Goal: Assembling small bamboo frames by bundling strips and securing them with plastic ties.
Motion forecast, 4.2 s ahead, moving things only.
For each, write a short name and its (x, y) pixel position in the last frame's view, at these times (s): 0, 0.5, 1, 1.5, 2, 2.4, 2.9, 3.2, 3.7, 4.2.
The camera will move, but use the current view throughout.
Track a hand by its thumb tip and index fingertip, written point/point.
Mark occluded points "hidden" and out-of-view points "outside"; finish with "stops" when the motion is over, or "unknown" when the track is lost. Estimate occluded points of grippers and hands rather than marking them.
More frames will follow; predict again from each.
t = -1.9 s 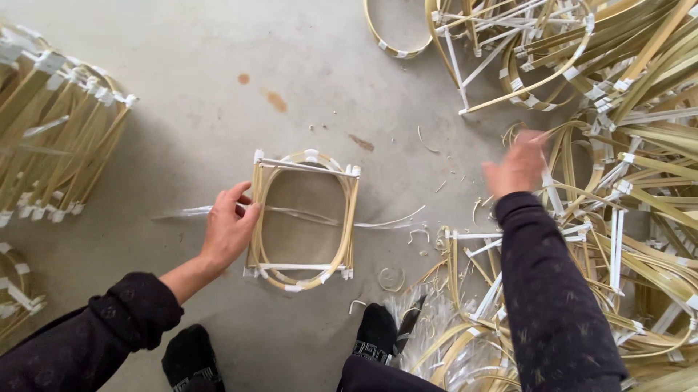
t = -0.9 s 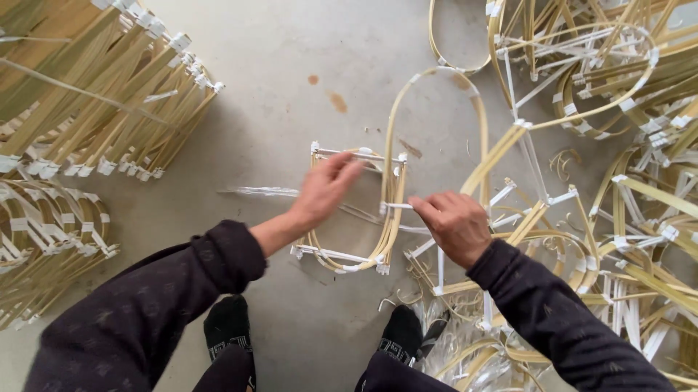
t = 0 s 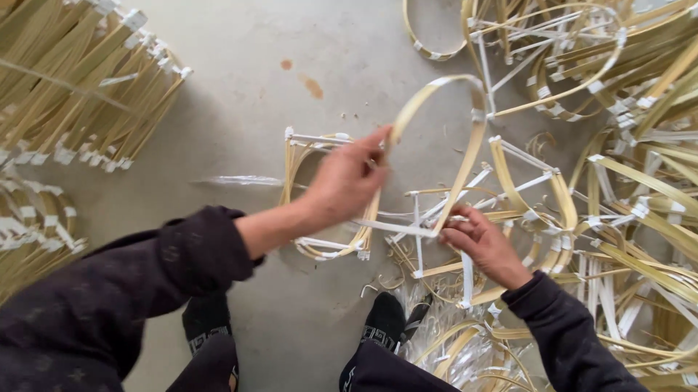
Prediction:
U-shaped bamboo frame: (423, 161) (325, 195) (325, 195) hidden hidden hidden hidden hidden hidden hidden
U-shaped bamboo frame: hidden hidden (577, 111) (327, 193) (336, 194) (336, 194) hidden hidden hidden hidden
U-shaped bamboo frame: hidden hidden (507, 250) (507, 250) (540, 251) (632, 222) (522, 132) (403, 147) (332, 187) hidden
U-shaped bamboo frame: hidden hidden hidden hidden (520, 243) (591, 183) (319, 100) (206, 61) (309, 169) (325, 193)
left hand: (383, 169)/(393, 124) (293, 209)/(266, 162) (288, 210)/(283, 162) (276, 171)/(279, 170) (289, 193)/(283, 165) (478, 223)/(467, 150) (319, 113)/(332, 91) (240, 134)/(259, 106) (299, 271)/(321, 261) (248, 179)/(253, 169)
right hand: (448, 233)/(443, 214) (459, 190)/(475, 163) (564, 182)/(572, 173) (394, 237)/(391, 224) (510, 243)/(520, 250) (599, 208)/(593, 210) (540, 175)/(531, 179) (400, 225)/(395, 216) (410, 171)/(379, 170) (372, 252)/(360, 244)

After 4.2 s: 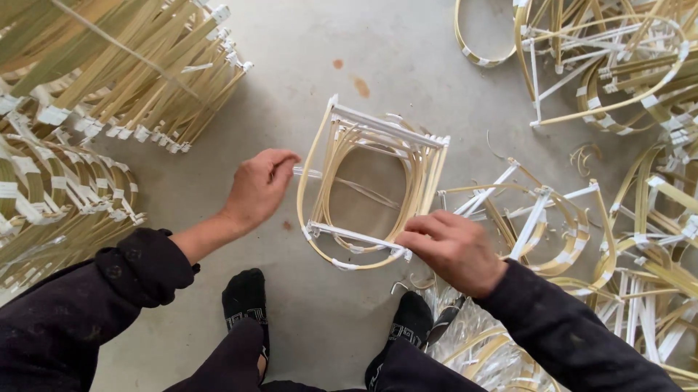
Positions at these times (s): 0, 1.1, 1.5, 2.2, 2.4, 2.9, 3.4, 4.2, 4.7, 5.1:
stack of bamboo frames: (374, 187) (374, 187) (374, 187) (374, 187) (374, 187) (374, 187) (374, 187) (374, 187) (382, 194) (384, 199)
U-shaped bamboo frame: hidden (517, 159) (370, 179) (365, 178) (365, 178) hidden hidden hidden hidden hidden
U-shaped bamboo frame: hidden hidden (511, 192) (530, 173) (633, 128) (479, 180) (411, 180) (379, 184) (387, 195) (394, 201)
left hand: (295, 167)/(300, 158) (316, 155)/(313, 142) (327, 165)/(324, 143) (319, 175)/(321, 152) (320, 165)/(316, 140) (407, 227)/(420, 180) (336, 179)/(339, 144) (311, 144)/(317, 147) (326, 163)/(346, 174) (319, 170)/(324, 176)
right hand: (411, 245)/(401, 236) (469, 241)/(463, 230) (407, 214)/(406, 186) (579, 199)/(580, 203) (627, 187)/(636, 189) (524, 188)/(491, 172) (470, 196)/(452, 192) (464, 173)/(445, 172) (422, 210)/(410, 213) (448, 190)/(433, 188)

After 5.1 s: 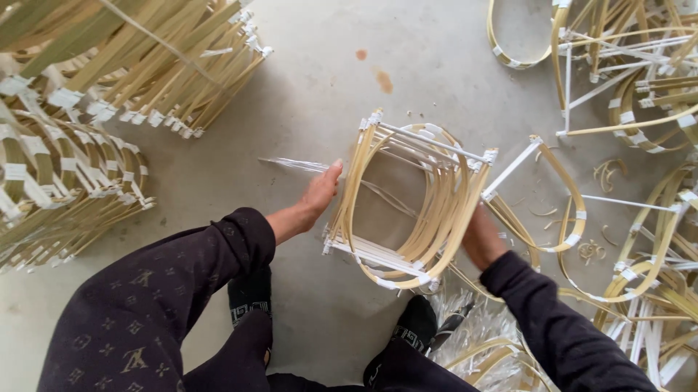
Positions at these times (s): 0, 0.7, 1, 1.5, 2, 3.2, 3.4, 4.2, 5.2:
stack of bamboo frames: (406, 204) (388, 208) stops
clear plastic tie: (300, 164) (276, 144) (309, 170) (308, 176) (305, 158) hidden hidden hidden hidden
left hand: (337, 165)/(341, 170) (317, 173)/(322, 167) (310, 173)/(312, 175) (324, 181)/(326, 179) (279, 157)/(281, 160) (323, 182)/(330, 177) (311, 175)/(316, 170) (351, 181)/(363, 180) (351, 206)/(363, 201)
right hand: (469, 198)/(453, 194) (377, 211)/(380, 203) (378, 192)/(382, 184) (375, 182)/(372, 175) (362, 184)/(360, 177) (381, 206)/(360, 181) (406, 190)/(392, 175) (351, 181)/(346, 168) (376, 190)/(363, 188)

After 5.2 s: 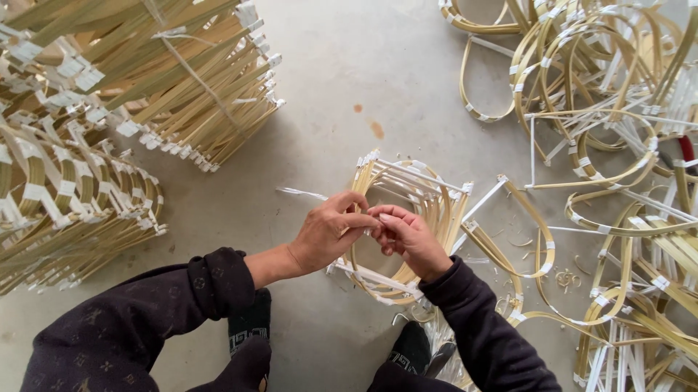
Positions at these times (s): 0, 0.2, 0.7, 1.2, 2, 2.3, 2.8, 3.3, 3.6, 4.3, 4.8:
clear plastic tie: (371, 221) (374, 215) (365, 212) (347, 201) (340, 197) (342, 192) (344, 190) (341, 195) (347, 194) (362, 199) (391, 179)
left hand: (365, 229)/(375, 224) (361, 227)/(371, 221) (349, 191)/(355, 206) (343, 187)/(338, 204) (335, 202)/(337, 195) (341, 198)/(341, 192) (341, 194)/(337, 196) (338, 196)/(335, 194) (347, 198)/(345, 193) (359, 199)/(353, 197) (385, 227)/(384, 212)
right hand: (384, 217)/(373, 215) (384, 207)/(381, 212) (391, 197)/(388, 205) (377, 193)/(373, 197) (350, 198)/(351, 198) (351, 197)/(350, 194) (352, 204)/(352, 196) (349, 198)/(349, 197) (354, 204)/(350, 201) (372, 199)/(365, 197) (398, 187)/(402, 176)

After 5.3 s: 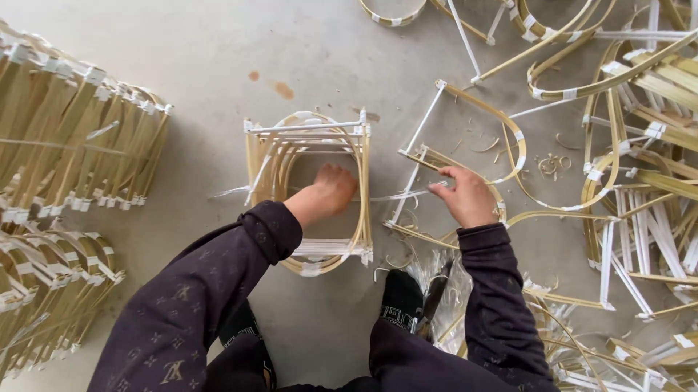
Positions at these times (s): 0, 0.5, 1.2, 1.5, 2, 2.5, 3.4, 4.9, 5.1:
stack of bamboo frames: (309, 191) (327, 203) (270, 201) (273, 197) (263, 198) (272, 200) stops
clear plastic tie: (398, 196) (416, 190) (417, 203) (373, 196) (373, 196) (369, 195) (354, 193) (361, 191) (360, 193)
left hand: (338, 202)/(345, 192) (331, 195)/(334, 189) (307, 191)/(304, 189) (329, 210)/(330, 204) (331, 204)/(334, 198) (295, 207)/(316, 204) (269, 200)/(274, 201) (349, 199)/(353, 196) (349, 199)/(354, 198)
right hand: (431, 183)/(441, 171) (463, 181)/(468, 182) (483, 200)/(501, 178) (350, 241)/(356, 199) (342, 254)/(334, 209) (399, 202)/(404, 185) (407, 196)/(405, 191) (368, 191)/(366, 177) (368, 195)/(361, 184)

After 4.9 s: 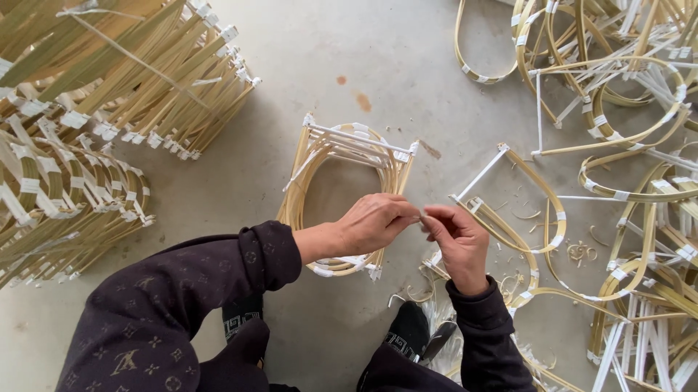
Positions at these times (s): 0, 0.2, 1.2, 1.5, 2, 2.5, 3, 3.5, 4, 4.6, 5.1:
clear plastic tie: (421, 218) (417, 219) (411, 219) (401, 206) (408, 204) (401, 223) (413, 206) (402, 219) (401, 215) (411, 217) (399, 202)
left hand: (413, 221)/(414, 220) (412, 221)/(414, 222) (399, 232)/(407, 229) (390, 222)/(394, 219) (395, 197)/(403, 211) (394, 219)/(392, 234) (405, 216)/(399, 222) (408, 226)/(414, 229) (390, 222)/(389, 217) stops
right hand: (429, 221)/(431, 207) (426, 224)/(421, 212) (414, 221)/(405, 220) (410, 201)/(405, 206) (432, 196)/(423, 199) (415, 198)/(410, 202) (427, 216)/(424, 212) (385, 222)/(383, 216) (399, 219)/(394, 218) (403, 217)/(398, 216) (394, 211)/(391, 213)

